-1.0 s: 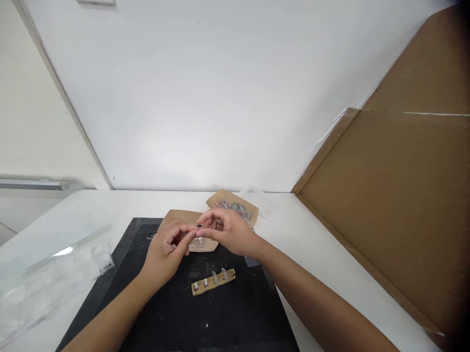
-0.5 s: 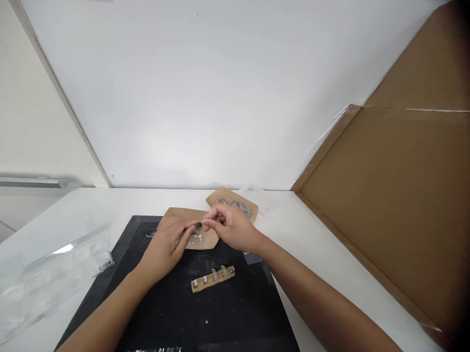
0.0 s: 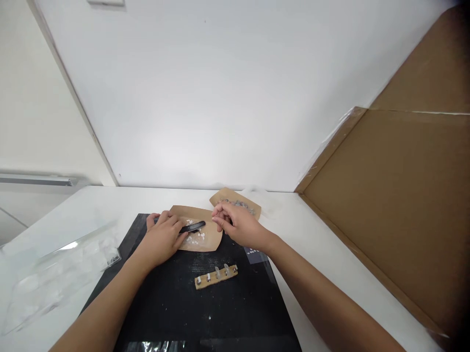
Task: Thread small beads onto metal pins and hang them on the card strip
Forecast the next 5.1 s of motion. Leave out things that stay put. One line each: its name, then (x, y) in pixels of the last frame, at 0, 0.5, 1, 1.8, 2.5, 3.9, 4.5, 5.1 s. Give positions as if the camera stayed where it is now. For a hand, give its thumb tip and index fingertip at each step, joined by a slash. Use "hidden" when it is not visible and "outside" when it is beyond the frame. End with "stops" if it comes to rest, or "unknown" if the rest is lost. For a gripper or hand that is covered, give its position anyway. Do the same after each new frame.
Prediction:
black nail file: (191, 227) (196, 222) (199, 231) (205, 224) (202, 219) (205, 222) (201, 220) (201, 221)
small clear nail tip: hidden hidden hidden hidden (211, 212) (205, 222) (208, 213) (202, 218)
left hand: (187, 232)/(186, 228) (192, 231)/(187, 230) (202, 234)/(195, 240) (205, 230)/(203, 233) (201, 227)/(202, 228) (202, 230)/(203, 234) (201, 227)/(201, 230) (200, 226)/(200, 228)
right hand: (215, 218)/(213, 220) (209, 223)/(211, 225) (209, 219)/(212, 222) (211, 219)/(212, 221) (214, 214)/(214, 219) (209, 219)/(212, 226) (210, 216)/(212, 224) (206, 213)/(209, 222)

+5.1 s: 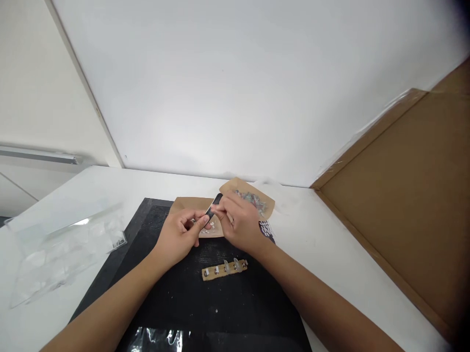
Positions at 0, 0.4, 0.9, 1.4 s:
small clear nail tip: (212, 207) (214, 203) (222, 195) (226, 194)
right hand: (217, 202)/(219, 213) (218, 203)/(219, 212) (224, 195)/(222, 192) (232, 190)/(232, 191)

